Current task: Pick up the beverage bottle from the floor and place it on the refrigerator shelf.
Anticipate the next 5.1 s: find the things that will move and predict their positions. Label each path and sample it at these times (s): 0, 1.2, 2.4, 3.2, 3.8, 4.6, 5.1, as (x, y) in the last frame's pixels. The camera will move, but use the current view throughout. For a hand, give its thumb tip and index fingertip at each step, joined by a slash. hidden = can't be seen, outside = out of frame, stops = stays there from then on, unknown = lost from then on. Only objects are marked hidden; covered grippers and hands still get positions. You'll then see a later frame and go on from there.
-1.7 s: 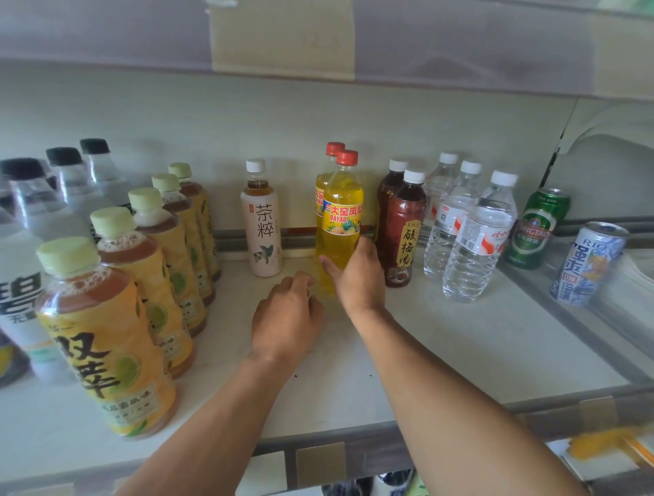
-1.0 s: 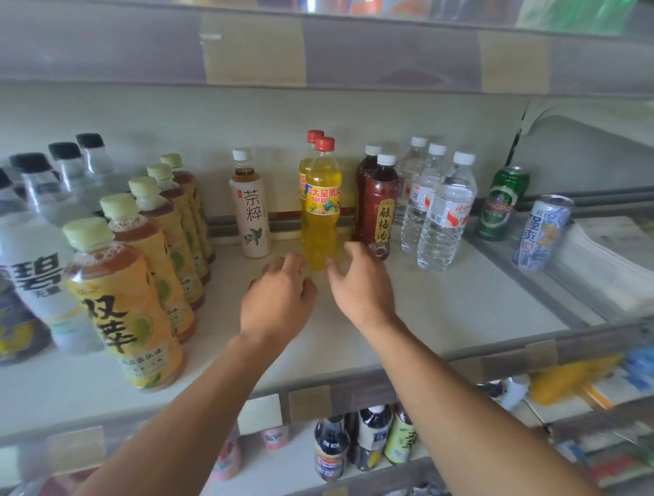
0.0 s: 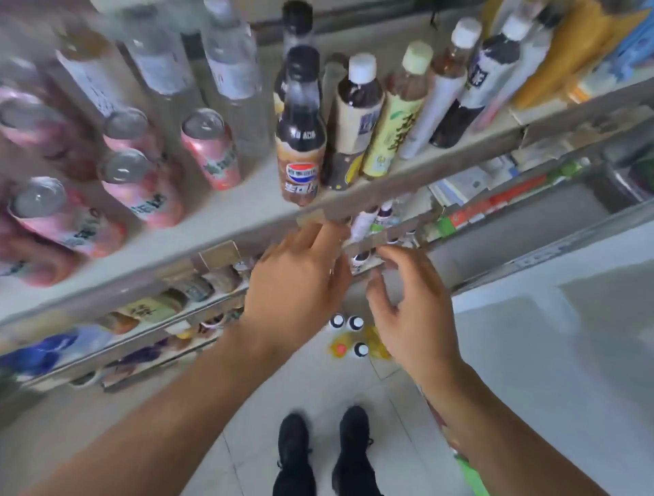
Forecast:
yellow soda bottle with red cap: (339, 347) (337, 353) hidden hidden hidden hidden outside
left hand: (342, 258)/(343, 238) (313, 358)/(313, 348) unknown
right hand: (375, 272)/(378, 249) (343, 352)/(345, 348) (638, 270)/(592, 145) unknown

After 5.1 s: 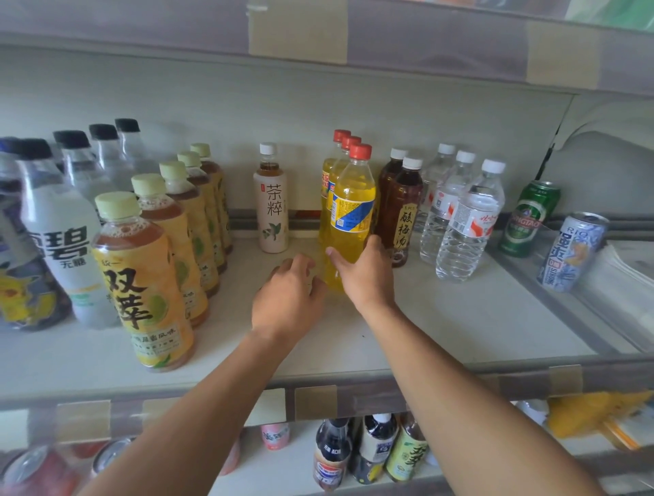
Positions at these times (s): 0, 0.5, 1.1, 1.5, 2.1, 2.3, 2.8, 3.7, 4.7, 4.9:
yellow soda bottle with red cap: outside outside outside outside outside outside outside outside (370, 378) (373, 344)
left hand: (314, 275)/(309, 263) (323, 285)/(318, 273) (358, 477)/(359, 451) outside outside outside outside outside (391, 367)/(375, 347) (384, 340)/(377, 315)
right hand: (328, 248)/(359, 245) (351, 280)/(370, 261) outside/(404, 466) outside outside outside outside outside (322, 478)/(381, 398) (332, 429)/(375, 369)

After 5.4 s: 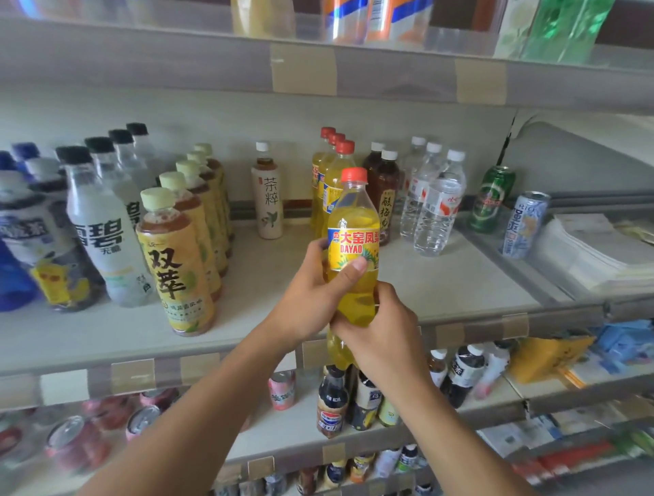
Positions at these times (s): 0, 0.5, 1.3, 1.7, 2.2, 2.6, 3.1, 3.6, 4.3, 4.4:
yellow soda bottle with red cap: (353, 264) (359, 220) (348, 220) stops
left hand: (359, 257)/(345, 239) (317, 269)/(310, 262) (323, 270)/(312, 252) (324, 274)/(313, 255) (322, 269)/(311, 255) (343, 343)/(345, 319) (352, 489)/(355, 469) outside outside outside
right hand: (328, 310)/(354, 293) (336, 258)/(362, 249) (327, 255)/(357, 241) (328, 255)/(357, 240) (343, 265)/(362, 247) (359, 348)/(372, 325) outside/(381, 484) outside outside outside

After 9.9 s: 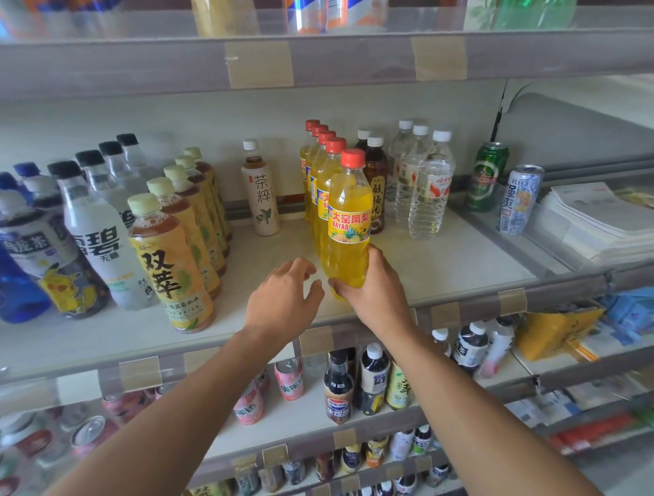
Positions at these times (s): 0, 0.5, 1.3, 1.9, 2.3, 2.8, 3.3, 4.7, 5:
white-label tea bottle with white cap: outside outside outside outside outside outside outside (256, 240) (267, 212)
left hand: (318, 278)/(312, 269) (318, 310)/(316, 296) outside outside outside outside outside/(377, 455) (241, 266)/(240, 255) (256, 293)/(251, 287)
right hand: (329, 278)/(362, 248) (345, 316)/(364, 285) outside outside outside outside (383, 483)/(398, 455) (239, 289)/(276, 271) (258, 252)/(285, 235)

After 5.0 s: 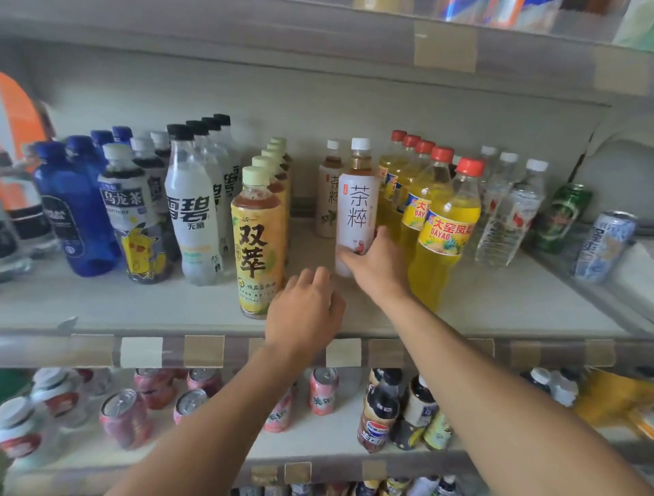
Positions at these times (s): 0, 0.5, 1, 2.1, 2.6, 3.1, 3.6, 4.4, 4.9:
white-label tea bottle with white cap: (357, 210) (341, 208) (332, 202) (333, 199) (333, 199) (330, 199) hidden hidden hidden
left hand: (333, 290)/(327, 283) (346, 280)/(337, 274) (343, 279)/(332, 273) (345, 284)/(333, 279) (344, 281)/(334, 276) (343, 306)/(337, 292) (370, 487)/(373, 468) outside outside
right hand: (338, 248)/(364, 237) (322, 246)/(349, 231) (317, 233)/(341, 221) (319, 232)/(344, 220) (323, 231)/(342, 228) (370, 276)/(368, 262) (403, 486)/(400, 469) outside outside

